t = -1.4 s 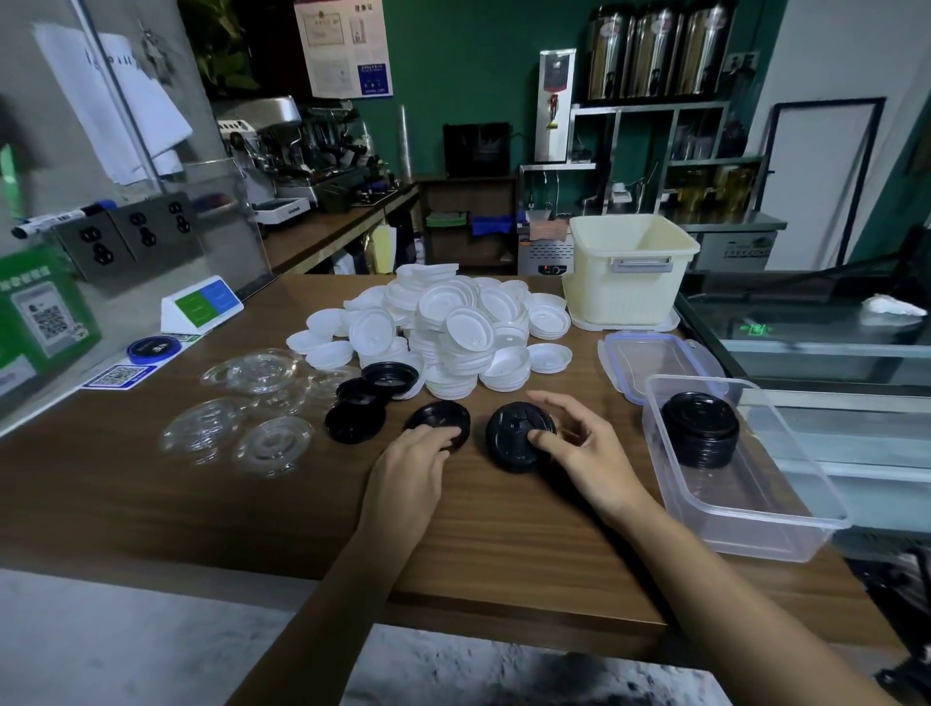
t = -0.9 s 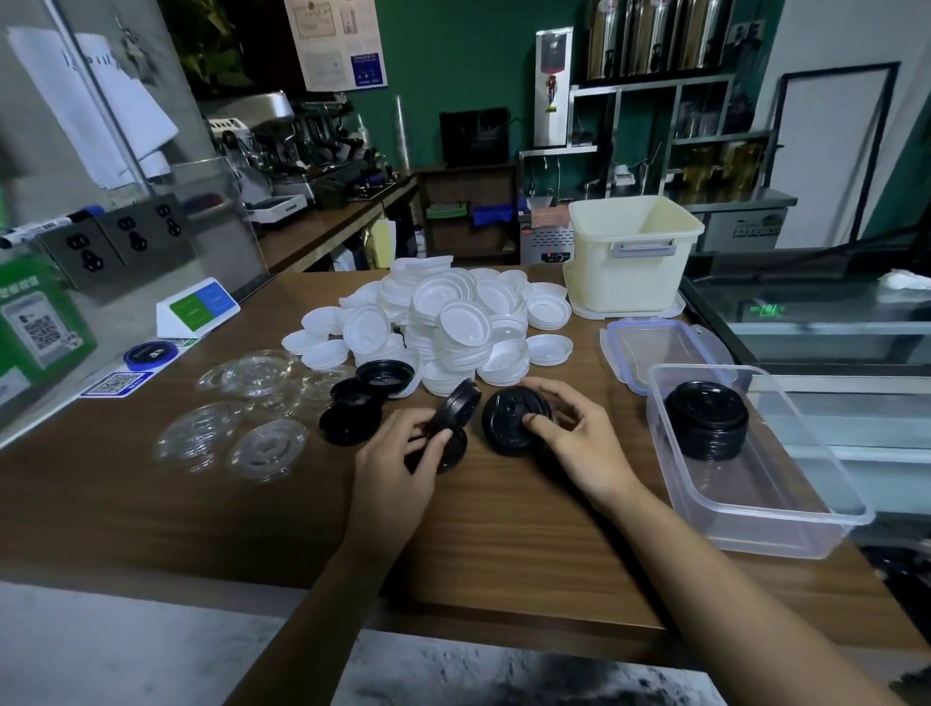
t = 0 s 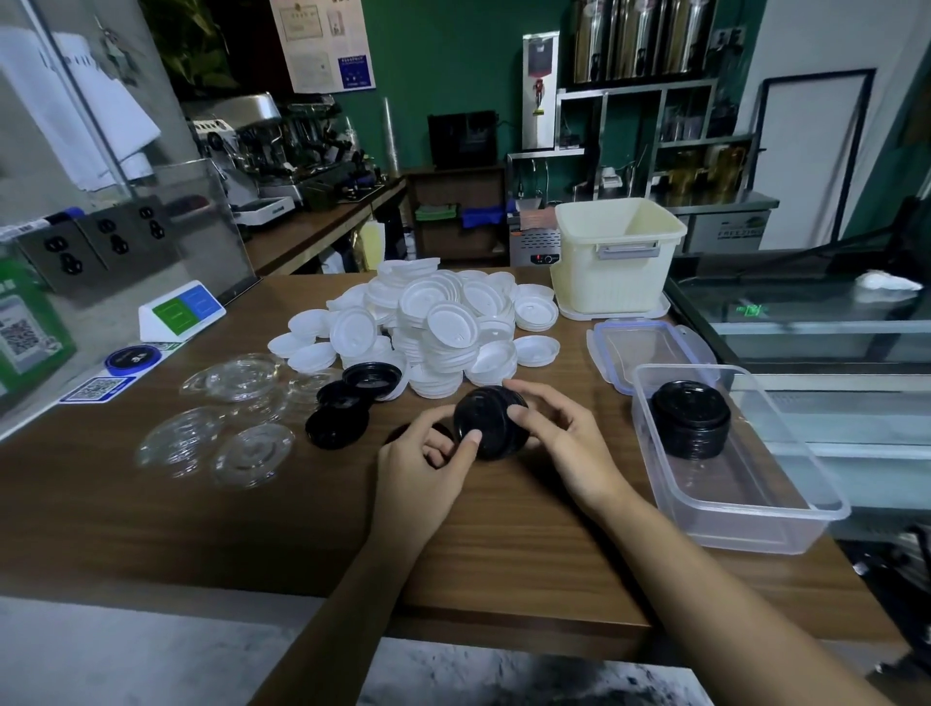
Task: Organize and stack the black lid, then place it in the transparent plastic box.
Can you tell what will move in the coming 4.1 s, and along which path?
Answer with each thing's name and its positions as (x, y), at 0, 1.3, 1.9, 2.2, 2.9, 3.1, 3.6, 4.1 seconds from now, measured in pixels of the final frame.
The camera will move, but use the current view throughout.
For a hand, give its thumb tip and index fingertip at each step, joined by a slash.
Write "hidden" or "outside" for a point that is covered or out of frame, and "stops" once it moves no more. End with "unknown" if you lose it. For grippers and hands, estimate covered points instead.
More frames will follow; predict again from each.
stack of black lids: (503, 419) (496, 435) (503, 426) (513, 419) (506, 447) (502, 433) (495, 442) (492, 438)
black lid: (403, 435) (428, 457) (420, 430) (470, 407) (473, 437) (483, 428) hidden hidden
left hand: (475, 432)/(464, 407) (454, 459)/(444, 427) (404, 434)/(410, 433) (442, 420)/(448, 409) (458, 422)/(455, 391) (469, 433)/(446, 400) (471, 433)/(464, 407) (461, 423)/(458, 408)
right hand: (508, 415)/(505, 389) (508, 419)/(498, 399) (514, 410)/(508, 391) (521, 409)/(513, 388) (499, 420)/(497, 408) (505, 415)/(505, 400) (500, 430)/(501, 409) (498, 429)/(500, 406)

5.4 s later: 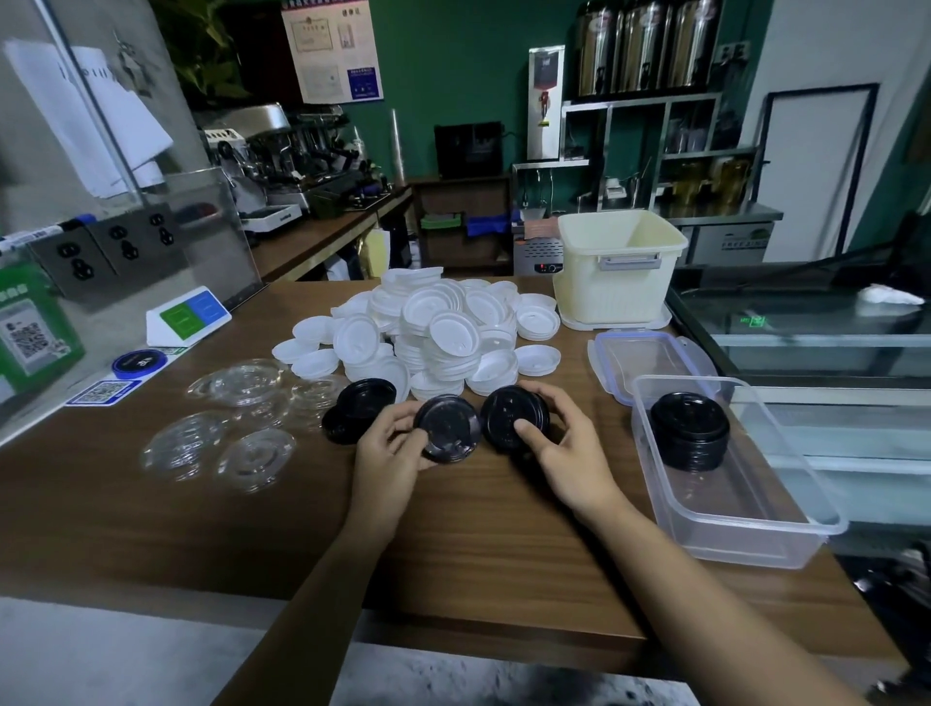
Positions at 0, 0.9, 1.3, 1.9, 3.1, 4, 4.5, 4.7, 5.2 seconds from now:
stack of black lids: (514, 418) (507, 432) (502, 433) (490, 439) (492, 444) (505, 428) (500, 446) (503, 462) (504, 459)
black lid: (447, 428) (472, 440) (476, 432) hidden hidden hidden hidden hidden hidden
black lid: (367, 397) (367, 397) (367, 397) (367, 397) (361, 399) (425, 411) (444, 439) (451, 453) (467, 452)
black lid: (345, 425) (345, 425) (345, 425) (345, 425) (329, 422) hidden hidden hidden (403, 429)
left hand: (421, 435)/(429, 409) (471, 451)/(460, 419) (474, 444)/(461, 419) (470, 438)/(457, 457) (388, 430)/(380, 398) (426, 428)/(426, 405) (428, 433)/(444, 403) (435, 427)/(454, 401) (490, 474)/(480, 401)
right hand: (518, 424)/(520, 387) (500, 428)/(506, 406) (492, 432)/(502, 406) (497, 426)/(497, 409) (502, 419)/(502, 413) (513, 420)/(512, 393) (508, 426)/(499, 406) (498, 423)/(491, 414) (503, 421)/(499, 420)

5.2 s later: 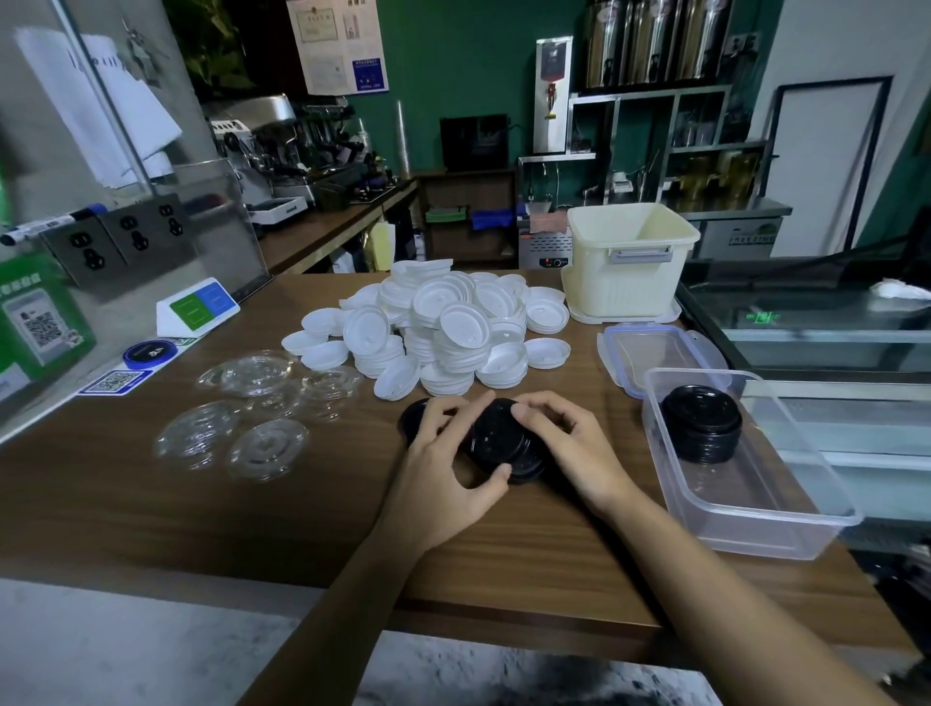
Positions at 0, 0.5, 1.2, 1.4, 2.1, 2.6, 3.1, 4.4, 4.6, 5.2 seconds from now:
stack of black lids: (516, 450) (511, 439) (514, 438) (513, 436) (497, 445) (492, 426) (490, 429) (494, 428) (497, 427) (515, 420)
black lid: (416, 421) (416, 421) (416, 421) (416, 421) (416, 421) (416, 421) (416, 421) (416, 421) (416, 421) (435, 416)
left hand: (503, 465)/(492, 392) (504, 474)/(493, 395) (508, 474)/(497, 399) (505, 447)/(491, 402) (468, 423)/(478, 404) (477, 432)/(468, 395) (488, 446)/(474, 387) (491, 459)/(472, 393) (497, 456)/(476, 391) (438, 439)/(431, 438)
right hand: (516, 412)/(511, 411) (518, 414)/(512, 407) (518, 414)/(512, 402) (518, 414)/(513, 400) (505, 426)/(499, 406) (502, 430)/(503, 392) (501, 437)/(501, 391) (517, 408)/(506, 391) (519, 406)/(508, 392) (526, 405)/(521, 383)

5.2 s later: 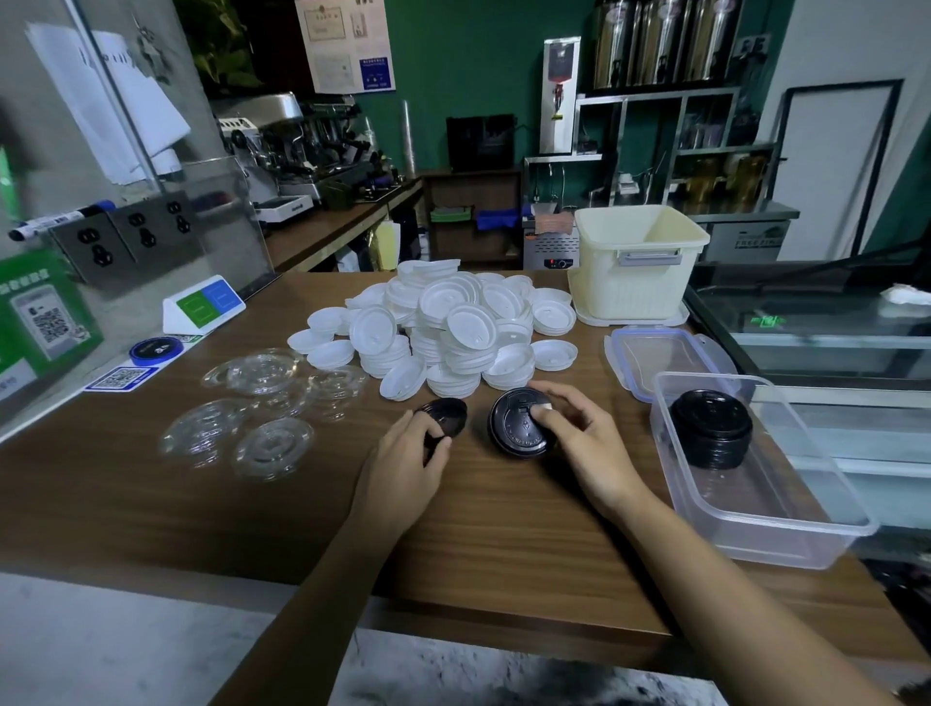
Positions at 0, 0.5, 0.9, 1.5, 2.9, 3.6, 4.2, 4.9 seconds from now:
stack of black lids: (522, 422) (532, 410) (523, 425) (526, 422) (516, 439) (506, 420) (626, 375) (718, 401)
black lid: (442, 418) (468, 416) (487, 398) (513, 416) hidden hidden hidden hidden
left hand: (445, 441)/(437, 440) (431, 412)/(437, 400) (465, 406)/(464, 390) (511, 420)/(490, 411) (497, 416)/(500, 404) (510, 433)/(496, 386) (642, 400)/(613, 341) (722, 402)/(713, 364)
right hand: (534, 407)/(529, 385) (537, 412)/(539, 387) (530, 405)/(527, 392) (533, 408)/(531, 393) (527, 414)/(518, 401) (527, 420)/(526, 394) (661, 361)/(653, 339) (737, 427)/(756, 374)

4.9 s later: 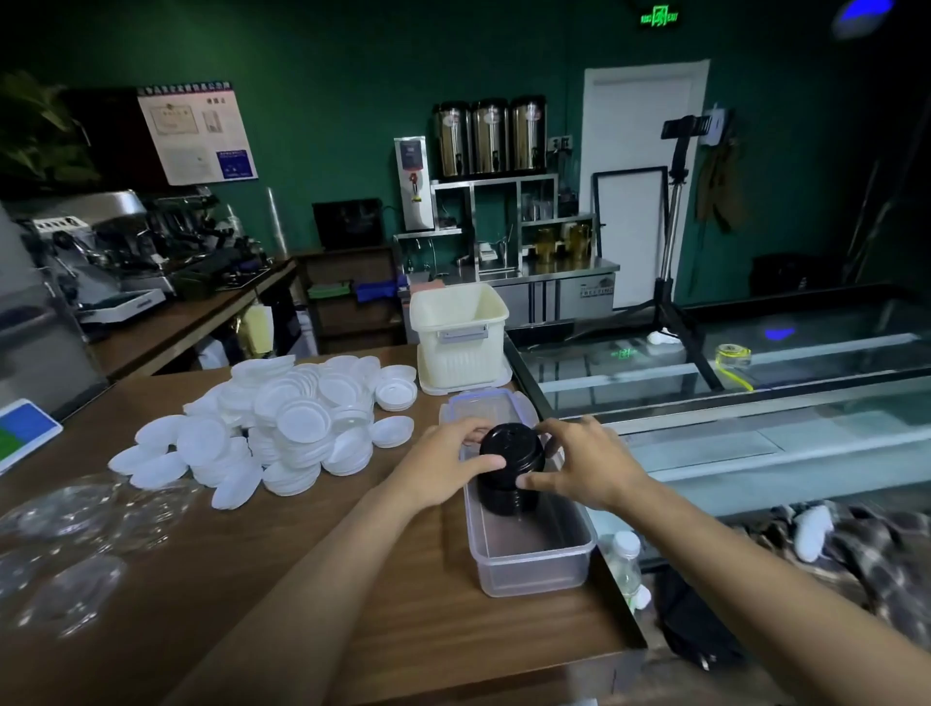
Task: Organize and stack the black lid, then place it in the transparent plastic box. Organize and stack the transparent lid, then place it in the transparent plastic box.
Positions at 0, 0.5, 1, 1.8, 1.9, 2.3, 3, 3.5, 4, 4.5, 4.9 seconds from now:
stack of transparent lids: (70, 594) (70, 594) (70, 594) (70, 594) (70, 594) (74, 602) (132, 590) (136, 584) (121, 572) (159, 548) (163, 540)
transparent lid: outside outside outside outside outside outside outside outside outside outside (17, 592)
left hand: (500, 459)/(496, 426) (505, 460)/(500, 438) (504, 475)/(486, 441) (257, 537)/(261, 500) (200, 565)/(205, 535) (99, 613)/(89, 585) (137, 622)/(94, 552) (67, 631)/(67, 581) (54, 611)/(53, 578) (31, 593)/(7, 568) (43, 591)/(2, 583)
right hand: (513, 478)/(531, 428) (506, 470)/(513, 441) (506, 478)/(515, 437) (281, 522)/(298, 480) (235, 551)/(251, 507) (158, 575)/(153, 533) (137, 576)/(141, 543) (156, 549)/(179, 537) (163, 529)/(156, 523) (170, 534)/(165, 531) (174, 526)/(173, 527)

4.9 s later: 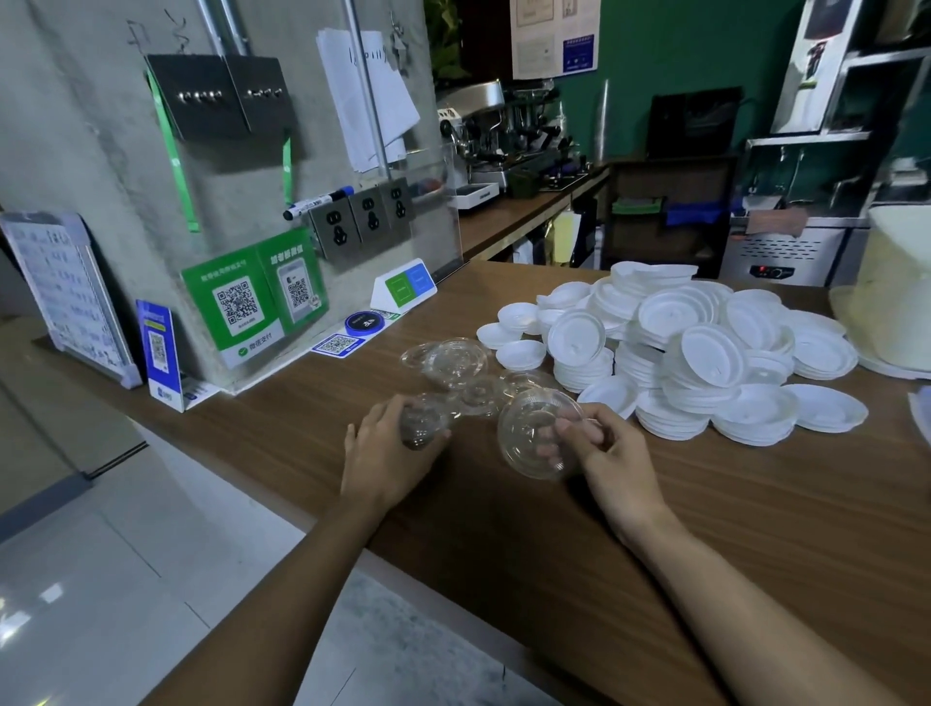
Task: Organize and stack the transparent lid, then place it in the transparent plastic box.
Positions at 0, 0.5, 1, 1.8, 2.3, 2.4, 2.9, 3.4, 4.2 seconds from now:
stack of transparent lids: (540, 432) (540, 440) (541, 433) (537, 437) (516, 447) (516, 445) (536, 433) (540, 432) (584, 435)
transparent lid: (420, 419) (513, 446) hidden hidden hidden hidden hidden hidden hidden
transparent lid: hidden (416, 427) (424, 423) (496, 432) (512, 445) hidden hidden hidden hidden
transparent lid: hidden hidden hidden (419, 435) (419, 435) (419, 435) (439, 431) (488, 441) hidden
left hand: (447, 433)/(421, 411) (524, 488)/(507, 418) (457, 439)/(418, 405) (509, 479)/(489, 407) (525, 500)/(502, 412) (527, 504)/(510, 418) (463, 434)/(431, 404) (514, 468)/(495, 406) (509, 441)/(493, 395)
right hand: (558, 425)/(556, 425) (566, 417)/(555, 424) (561, 422)/(554, 412) (560, 425)/(546, 414) (538, 418)/(529, 419) (537, 429)/(530, 423) (560, 425)/(550, 416) (563, 422)/(552, 414) (613, 424)/(612, 437)

